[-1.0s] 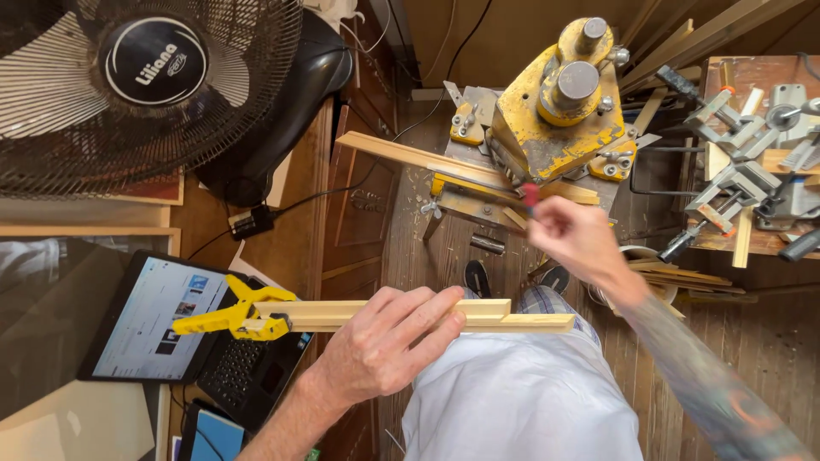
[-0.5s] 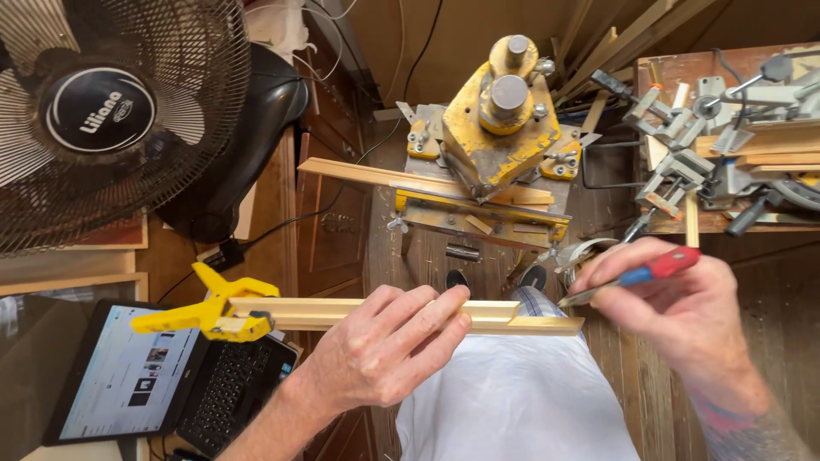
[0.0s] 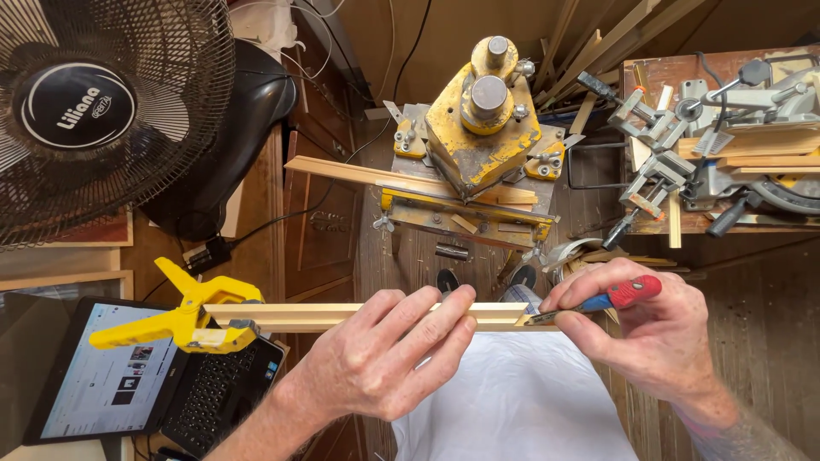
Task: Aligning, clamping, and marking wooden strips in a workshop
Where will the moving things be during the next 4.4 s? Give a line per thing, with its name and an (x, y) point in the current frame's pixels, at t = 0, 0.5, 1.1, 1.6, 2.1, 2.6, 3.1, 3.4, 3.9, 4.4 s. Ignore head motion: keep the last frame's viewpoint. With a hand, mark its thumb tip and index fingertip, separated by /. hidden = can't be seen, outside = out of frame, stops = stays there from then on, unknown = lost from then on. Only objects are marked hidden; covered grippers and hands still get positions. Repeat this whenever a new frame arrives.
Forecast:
yellow spring clamp: (187, 319) (207, 314) (214, 313) (215, 315) (204, 316) (207, 316) (213, 317) (212, 317) (246, 347) (176, 414)
red and blue craft knife: (600, 301) (618, 306) (617, 308) (624, 289) (623, 295) (614, 300) (610, 302) (652, 274) (517, 254) (413, 222)
shorter mitred wooden strip: (365, 311) (386, 309) (393, 309) (392, 309) (387, 308) (388, 309) (394, 309) (395, 312) (384, 340) (319, 386)
longer wooden strip: (397, 325) (419, 323) (424, 322) (424, 323) (419, 319) (420, 320) (425, 320) (427, 324) (415, 353) (349, 395)
left hand: (463, 346)/(465, 323) (487, 344)/(489, 322) (494, 344)/(495, 322) (490, 343)/(491, 322) (489, 343)/(491, 320) (492, 345)/(492, 321) (496, 345)/(496, 321) (496, 349)/(497, 325) (454, 367)/(459, 348) (381, 396)/(392, 380)
right hand: (557, 315)/(567, 306) (573, 318)/(584, 311) (572, 318)/(584, 313) (581, 296)/(594, 297) (579, 303)/(595, 298) (569, 310)/(582, 306) (566, 312)/(580, 312) (605, 281)/(612, 277) (519, 269)/(520, 261) (431, 221)/(429, 219)

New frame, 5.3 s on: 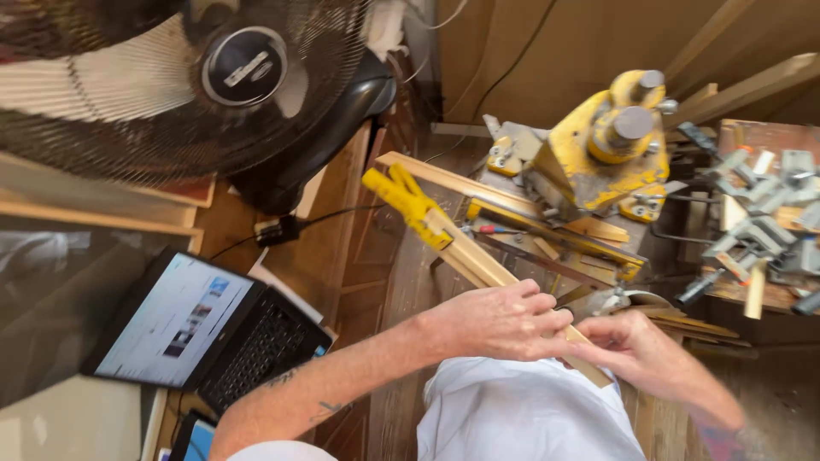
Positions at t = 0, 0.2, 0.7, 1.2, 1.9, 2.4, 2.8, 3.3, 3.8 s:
yellow spring clamp: (410, 204) (500, 154) (719, 129) (772, 331) (690, 339) (677, 301) (726, 304) stops
shorter mitred wooden strip: (484, 275) (550, 256) (649, 243) (653, 363) (650, 358) (627, 350) (725, 283) (746, 257) (754, 230)
longer wooden strip: (518, 296) (575, 290) (633, 263) (632, 373) (639, 353) (618, 344) (712, 293) (705, 279) (710, 288)
left hand: (560, 343)/(555, 338) (614, 355)/(612, 340) (677, 262)/(655, 225) (691, 385)/(684, 368) (659, 380)/(632, 354) (640, 377)/(610, 347) (736, 291)/(722, 284) (721, 257)/(710, 257) (733, 252)/(711, 242)
right hand: (568, 348)/(571, 370) (606, 355)/(592, 365) (616, 356)/(638, 325) (778, 318)/(792, 292) (682, 344)/(676, 352) (668, 307)/(665, 317) (742, 318)/(752, 314) (745, 278)/(754, 261) (749, 244)/(759, 232)

